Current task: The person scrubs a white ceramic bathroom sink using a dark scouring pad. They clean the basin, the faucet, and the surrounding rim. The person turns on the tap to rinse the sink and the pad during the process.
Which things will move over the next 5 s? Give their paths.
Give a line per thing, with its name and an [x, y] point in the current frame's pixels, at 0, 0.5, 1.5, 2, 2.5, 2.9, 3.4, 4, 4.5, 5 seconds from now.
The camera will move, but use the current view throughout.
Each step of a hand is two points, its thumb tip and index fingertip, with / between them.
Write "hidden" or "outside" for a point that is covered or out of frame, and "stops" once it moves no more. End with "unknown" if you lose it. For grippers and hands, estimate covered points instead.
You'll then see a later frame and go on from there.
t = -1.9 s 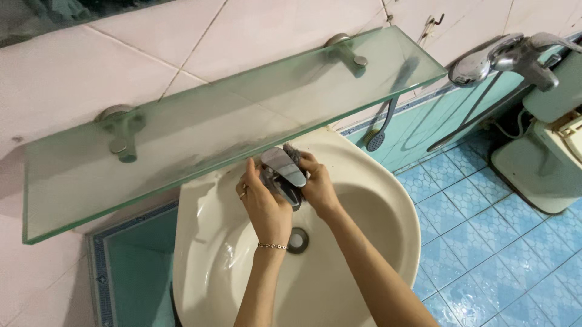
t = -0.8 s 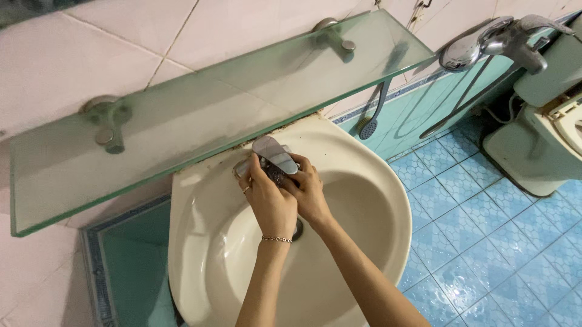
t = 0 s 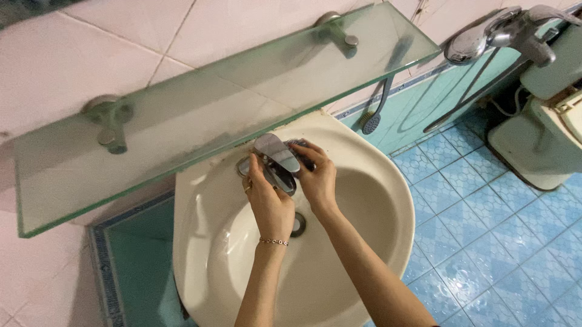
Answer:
dark steel wool scouring pad: [302, 154] [304, 153] [293, 144] [298, 161] [305, 174] [285, 188] [256, 175] [249, 171] [268, 167] [253, 164]
left hand: [278, 189]/[254, 155] [278, 188]/[255, 152] [282, 184]/[259, 151] [285, 185]/[257, 153] [280, 196]/[258, 165] [276, 188]/[267, 185] [240, 167]/[224, 156] [234, 160]/[214, 161] [282, 166]/[246, 149] [265, 159]/[239, 143]
right hand: [294, 163]/[290, 149] [307, 159]/[307, 147] [294, 150]/[293, 143] [292, 163]/[288, 151] [299, 177]/[299, 165] [282, 200]/[286, 175] [322, 195]/[318, 181] [316, 203]/[310, 191] [317, 204]/[311, 190] [319, 207]/[312, 194]

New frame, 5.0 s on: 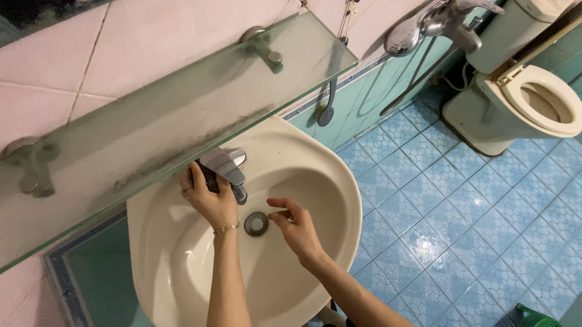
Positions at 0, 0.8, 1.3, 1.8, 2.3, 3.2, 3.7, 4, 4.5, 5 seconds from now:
dark steel wool scouring pad: [209, 178] [224, 178] [227, 177] [223, 183] [211, 190] [221, 199] [270, 172] [252, 184] [230, 159] [251, 152]
left hand: [221, 172]/[193, 159] [221, 172]/[206, 165] [232, 165]/[213, 160] [223, 174]/[197, 165] [210, 177]/[190, 179] [225, 196]/[192, 189] [234, 192]/[214, 173] [231, 182]/[210, 161] [232, 189]/[217, 166] [224, 198]/[209, 180]
right hand: [274, 215]/[268, 202] [277, 221]/[271, 208] [273, 227]/[268, 213] [272, 233]/[266, 220] [277, 231]/[270, 218] [248, 226]/[243, 200] [270, 187]/[277, 162] [251, 183]/[246, 169] [245, 154]/[234, 139] [252, 173]/[243, 152]

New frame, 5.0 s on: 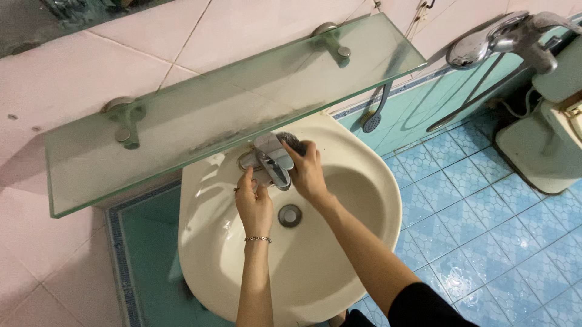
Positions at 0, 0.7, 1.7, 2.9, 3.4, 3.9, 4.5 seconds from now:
dark steel wool scouring pad: [291, 144] [296, 168] [291, 232] [297, 138] [348, 216] [311, 216] [322, 172]
left hand: [262, 184]/[250, 166] [257, 187]/[249, 171] [259, 195]/[255, 180] [302, 205]/[295, 189] [303, 204]/[298, 189] [298, 210]/[292, 195] [297, 223]/[291, 206]
right hand: [289, 165]/[284, 143] [285, 184]/[288, 163] [292, 248]/[292, 227] [305, 149]/[289, 132] [358, 230]/[346, 207] [316, 232]/[314, 209] [342, 178]/[325, 174]

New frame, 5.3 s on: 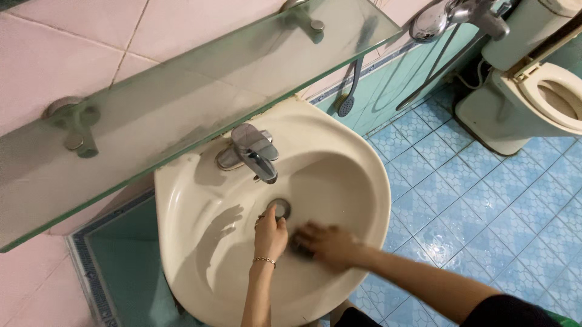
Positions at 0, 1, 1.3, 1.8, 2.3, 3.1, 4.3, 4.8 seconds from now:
dark steel wool scouring pad: [303, 243] [271, 189] [246, 215] [317, 222] [260, 198] [276, 199] [279, 205] [266, 190]
left hand: [282, 219]/[274, 205] [253, 222]/[252, 206] [244, 232]/[244, 218] [281, 223]/[279, 210] [277, 210]/[274, 194] [267, 219]/[264, 206] [285, 216]/[280, 200] [277, 211]/[271, 191]
right hand: [313, 259]/[295, 243] [266, 192]/[280, 186] [251, 260]/[247, 222] [330, 238]/[314, 215] [267, 223]/[270, 202] [275, 216]/[278, 196] [271, 217]/[274, 202] [262, 198]/[268, 189]

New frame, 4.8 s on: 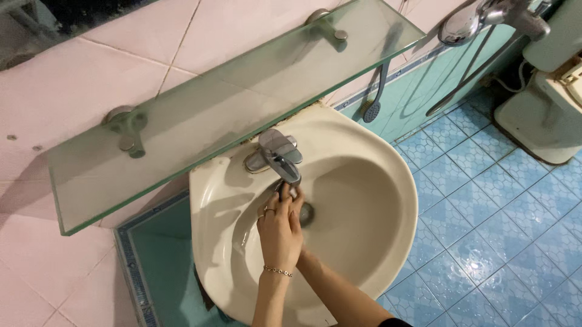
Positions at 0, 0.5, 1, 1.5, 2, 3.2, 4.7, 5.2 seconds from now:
dark steel wool scouring pad: [285, 190] [275, 190] [281, 195] [330, 264] [341, 216] [381, 197] [318, 234] [334, 225]
left hand: [294, 209]/[288, 190] [291, 210]/[288, 196] [289, 213]/[285, 196] [297, 211]/[293, 198] [315, 217]/[308, 199] [340, 200]/[326, 173] [321, 233]/[316, 225] [351, 233]/[333, 212]
right hand: [281, 197]/[287, 188] [288, 198]/[283, 189] [272, 205]/[277, 194] [343, 288]/[326, 276] [341, 244]/[327, 219] [385, 225]/[368, 204] [323, 258]/[321, 239] [366, 229]/[355, 205]

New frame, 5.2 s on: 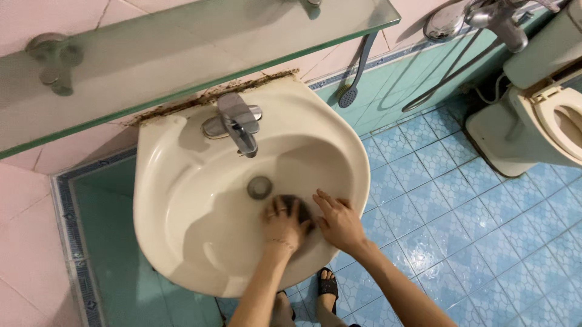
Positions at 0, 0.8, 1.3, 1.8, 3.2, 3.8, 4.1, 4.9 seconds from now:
dark steel wool scouring pad: [293, 212] [241, 230] [238, 184] [294, 217] [197, 242] [322, 250] [354, 163] [369, 160]
left hand: [308, 222]/[295, 199] [267, 239]/[241, 219] [259, 201]/[244, 176] [308, 231]/[299, 205] [219, 253]/[207, 231] [346, 279]/[332, 245] [369, 184]/[362, 155] [373, 185]/[381, 161]
right hand: [321, 220]/[315, 195] [325, 216]/[321, 205] [324, 214]/[321, 203] [326, 215]/[322, 202] [347, 203]/[340, 187] [370, 193]/[364, 177] [405, 199]/[401, 182] [401, 212]/[396, 195]

